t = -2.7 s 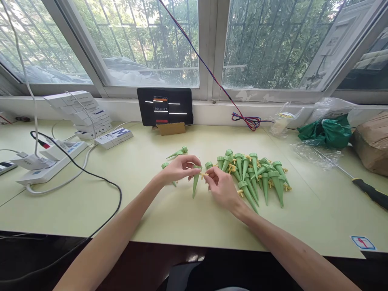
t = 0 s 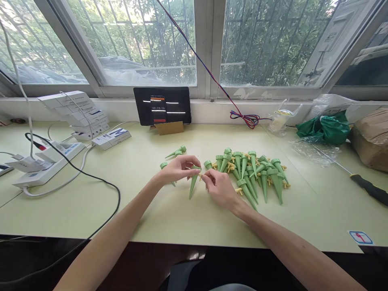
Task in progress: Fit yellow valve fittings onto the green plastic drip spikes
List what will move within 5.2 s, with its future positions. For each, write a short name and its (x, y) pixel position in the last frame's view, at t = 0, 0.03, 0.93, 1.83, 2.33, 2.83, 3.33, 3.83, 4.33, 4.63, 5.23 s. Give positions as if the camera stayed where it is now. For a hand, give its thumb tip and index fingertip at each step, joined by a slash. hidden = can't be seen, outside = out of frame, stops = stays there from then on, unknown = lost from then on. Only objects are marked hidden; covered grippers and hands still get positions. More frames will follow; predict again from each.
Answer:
right hand: (202, 175)/(204, 184) (202, 174)/(205, 185) (203, 175)/(204, 183) (202, 176)/(206, 184) (203, 175)/(208, 186) (202, 175)/(206, 187) (202, 174)/(205, 188) (202, 173)/(206, 187) (203, 172)/(206, 183) (205, 171)/(205, 174) (206, 171)/(206, 177)

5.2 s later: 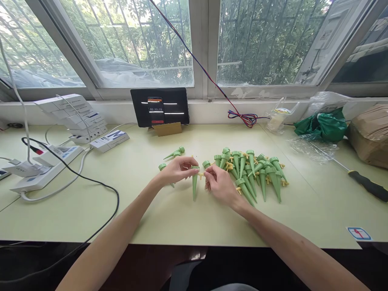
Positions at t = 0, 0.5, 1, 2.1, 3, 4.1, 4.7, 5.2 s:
green plastic drip spike: (195, 181) (193, 182) (197, 182) (205, 170) (230, 159) (227, 163) stops
left hand: (200, 171)/(198, 171) (200, 170)/(198, 172) (201, 169)/(194, 175) (195, 158)/(191, 170) (196, 160)/(191, 171) (198, 163)/(192, 173) (194, 161)/(189, 169) (185, 159)/(179, 162)
right hand: (204, 172)/(205, 178) (204, 171)/(204, 178) (196, 179)/(199, 173) (204, 174)/(203, 161) (229, 157)/(230, 154) (225, 157)/(223, 153) (200, 186)/(198, 189) (199, 187)/(198, 191)

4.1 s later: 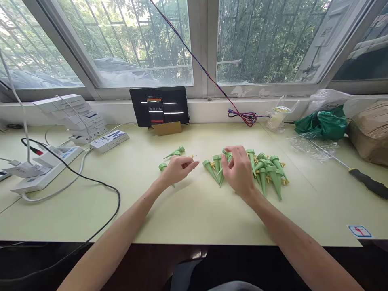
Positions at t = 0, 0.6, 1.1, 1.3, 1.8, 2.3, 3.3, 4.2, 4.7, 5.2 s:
left hand: (198, 162)/(192, 172) (194, 160)/(189, 168) (185, 158)/(179, 161) (181, 156)/(177, 159) (179, 155)/(176, 149) (180, 156)/(179, 152) (181, 159)/(180, 160) (183, 159)/(177, 161) stops
right hand: (225, 155)/(223, 152) (200, 185)/(198, 189) (200, 186)/(198, 190) (199, 186)/(198, 190) (200, 186)/(198, 190) (200, 188)/(198, 192) stops

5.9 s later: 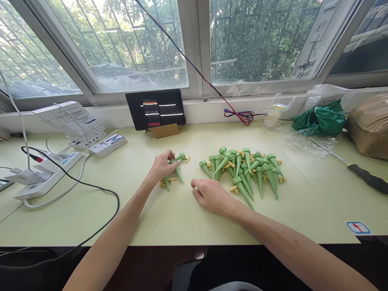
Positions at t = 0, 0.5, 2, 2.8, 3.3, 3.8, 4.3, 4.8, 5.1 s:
green plastic drip spike: (177, 159) (177, 159) (174, 150) (194, 166) (193, 163) (191, 162) (203, 166) (196, 156) (171, 142)
green plastic drip spike: (166, 181) (165, 181) (161, 183) (159, 177) stops
yellow valve fitting: (163, 185) (163, 185) (150, 195) (139, 198) (130, 201) stops
yellow valve fitting: (173, 179) (173, 179) (173, 179) (173, 179) (173, 179) (173, 179) (169, 179) (166, 178) (163, 178)
left hand: (177, 162)/(174, 160) (176, 162)/(172, 162) (174, 151)/(171, 152) (195, 172)/(198, 167) (199, 170)/(200, 167) (197, 166)/(194, 167) (206, 173)/(196, 179) (201, 163)/(194, 165) (181, 145)/(177, 146)
right hand: (196, 191)/(195, 192) (196, 191)/(195, 192) (196, 191)/(195, 191) (194, 182)/(192, 173) (199, 182)/(195, 171) (188, 196)/(186, 196) (140, 208)/(136, 210) (155, 189)/(153, 197) (168, 194)/(166, 198)

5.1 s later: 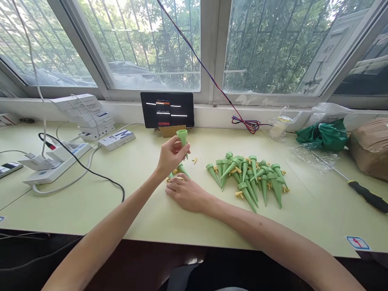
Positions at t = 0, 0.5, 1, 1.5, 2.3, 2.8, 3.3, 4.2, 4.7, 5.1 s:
green plastic drip spike: (184, 142) (174, 150) (184, 156) (180, 154) (179, 154) (169, 148) (171, 149) (182, 157) (188, 162) (187, 161)
yellow valve fitting: (141, 195) (141, 195) (141, 195) hidden hidden hidden hidden hidden (194, 186) (193, 187)
left hand: (193, 146)/(188, 146) (182, 150)/(177, 148) (190, 158)/(184, 147) (186, 154)/(179, 147) (186, 154)/(178, 147) (174, 145)/(168, 143) (175, 146)/(170, 144) (186, 153)/(182, 151) (191, 157)/(189, 155) (190, 155)/(190, 154)
right hand: (173, 192)/(171, 196) (193, 187)/(187, 187) (202, 178)/(194, 174) (188, 181)/(191, 185) (200, 177)/(197, 179) (196, 178)/(185, 175) (195, 178)/(190, 180) (206, 185)/(195, 186) (194, 189)/(192, 189) (192, 188)/(189, 191)

